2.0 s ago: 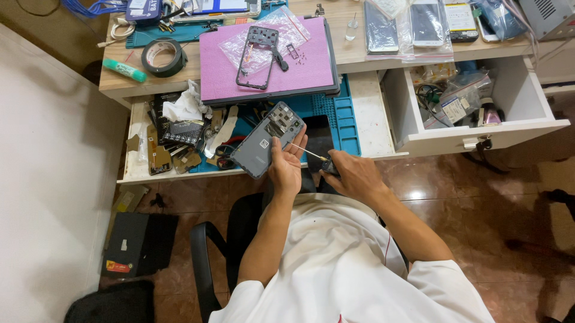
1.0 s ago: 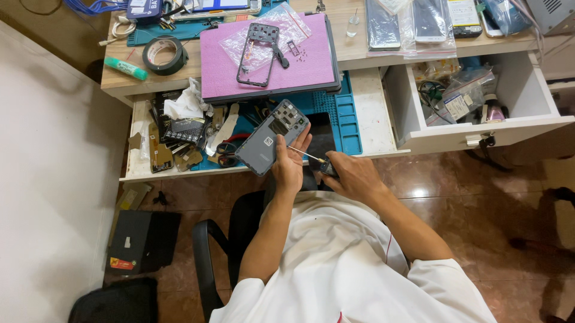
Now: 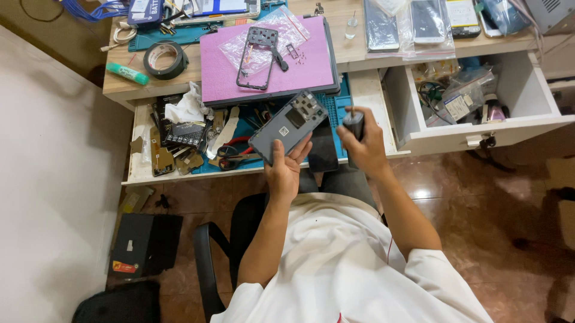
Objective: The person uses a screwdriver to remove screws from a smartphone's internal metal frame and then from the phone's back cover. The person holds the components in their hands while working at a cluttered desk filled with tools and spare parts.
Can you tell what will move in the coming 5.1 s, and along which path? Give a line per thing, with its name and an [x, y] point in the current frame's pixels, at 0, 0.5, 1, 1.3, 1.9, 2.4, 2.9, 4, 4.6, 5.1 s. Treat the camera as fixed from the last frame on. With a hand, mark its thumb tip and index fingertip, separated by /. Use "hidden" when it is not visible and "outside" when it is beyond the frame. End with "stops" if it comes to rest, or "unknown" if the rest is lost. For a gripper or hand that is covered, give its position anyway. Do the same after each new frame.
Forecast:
grey smartphone with exposed internals: [287, 127] [283, 126] [282, 126] [281, 126] [281, 127] [295, 128] [293, 120] [278, 117] [278, 117] [272, 116]
electric screwdriver with dark handle: [353, 124] [336, 158] [332, 162] [330, 163] [327, 168] [348, 129] [344, 115] [325, 167] stops
left hand: [277, 141]/[273, 125] [278, 140]/[275, 125] [277, 141]/[277, 126] [276, 141]/[276, 126] [275, 142]/[272, 126] [278, 144]/[279, 129] [277, 131]/[280, 122] [264, 130]/[264, 123] [263, 132]/[263, 122] [256, 130]/[260, 121]
right hand: [337, 128]/[345, 110] [331, 168]/[336, 146] [329, 171]/[331, 149] [328, 174]/[330, 151] [324, 180]/[325, 157] [326, 137]/[338, 115] [329, 119]/[339, 100] [325, 178]/[324, 158] stops

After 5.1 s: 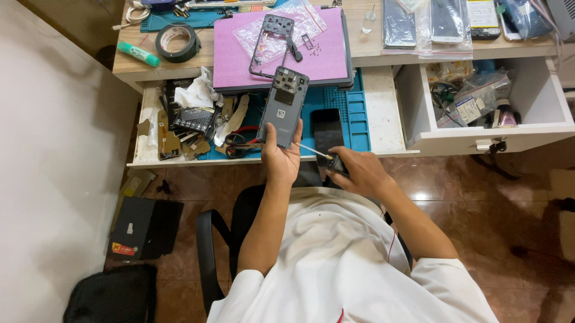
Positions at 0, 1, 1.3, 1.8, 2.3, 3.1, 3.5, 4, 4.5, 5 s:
grey smartphone with exposed internals: [283, 107] [295, 119] [277, 110] [265, 107] [263, 109] [259, 110] stops
electric screwdriver with dark handle: [334, 162] [325, 120] [340, 128] [342, 149] [338, 152] [333, 156] [330, 157] [330, 158] stops
left hand: [267, 120]/[271, 111] [258, 129]/[299, 108] [274, 115]/[289, 98] [266, 111]/[278, 98] [264, 113]/[272, 97] [260, 115]/[265, 98] [260, 116]/[262, 98] [258, 117]/[261, 99] [257, 118]/[261, 100] [241, 125]/[256, 99]
right hand: [329, 174]/[330, 152] [310, 138]/[312, 114] [332, 138]/[336, 117] [339, 159]/[341, 136] [336, 162]/[336, 139] [331, 166]/[330, 143] [328, 167]/[328, 146] [328, 169]/[328, 147] [324, 173]/[322, 150] [324, 173]/[325, 151]

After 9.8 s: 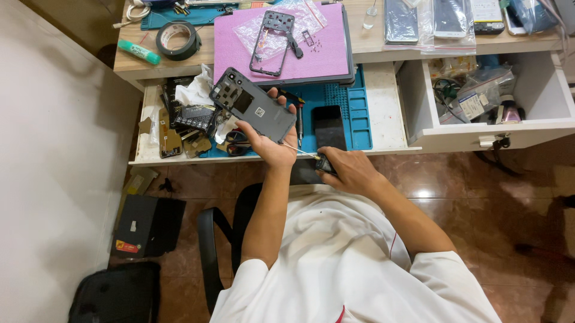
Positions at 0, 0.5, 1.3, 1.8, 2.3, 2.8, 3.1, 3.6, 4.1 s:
grey smartphone with exposed internals: [252, 105] [254, 106] [256, 106] [269, 105] [320, 118] [337, 108] [342, 109] [345, 116] [359, 89]
electric screwdriver with dark handle: [323, 162] [323, 162] [323, 163] [332, 154] [344, 146] [360, 138] [361, 140] [363, 149] [375, 129]
left hand: [238, 122]/[250, 94] [239, 122]/[251, 95] [242, 122]/[254, 95] [266, 109]/[273, 95] [297, 127]/[281, 107] [310, 131]/[311, 135] [306, 133]/[304, 139] [304, 146]/[300, 151] [288, 137]/[293, 134]
right hand: [321, 175]/[320, 152] [321, 174]/[319, 152] [321, 176]/[318, 153] [326, 170]/[325, 138] [330, 161]/[327, 140] [353, 154]/[355, 128] [358, 155]/[358, 130] [363, 164]/[363, 141] [367, 148]/[366, 118]

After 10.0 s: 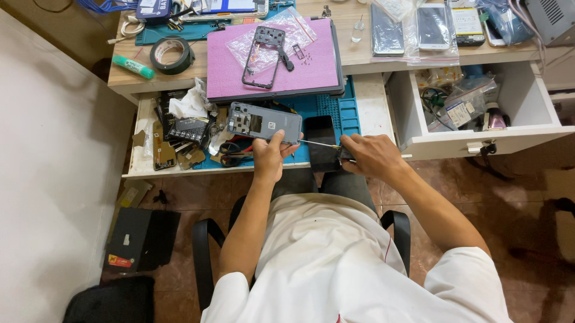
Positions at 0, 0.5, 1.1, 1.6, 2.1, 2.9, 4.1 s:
grey smartphone with exposed internals: [264, 123] [265, 123] [261, 126] [258, 125] [255, 132] [259, 131] [266, 131]
electric screwdriver with dark handle: [344, 151] [344, 152] [341, 155] [339, 154] [331, 156] [335, 155] [343, 143]
right hand: [344, 163]/[344, 141] [343, 164]/[343, 141] [340, 165]/[342, 146] [337, 164]/[339, 145] [325, 167]/[332, 148] [331, 165]/[336, 146] [340, 155]/[343, 132]

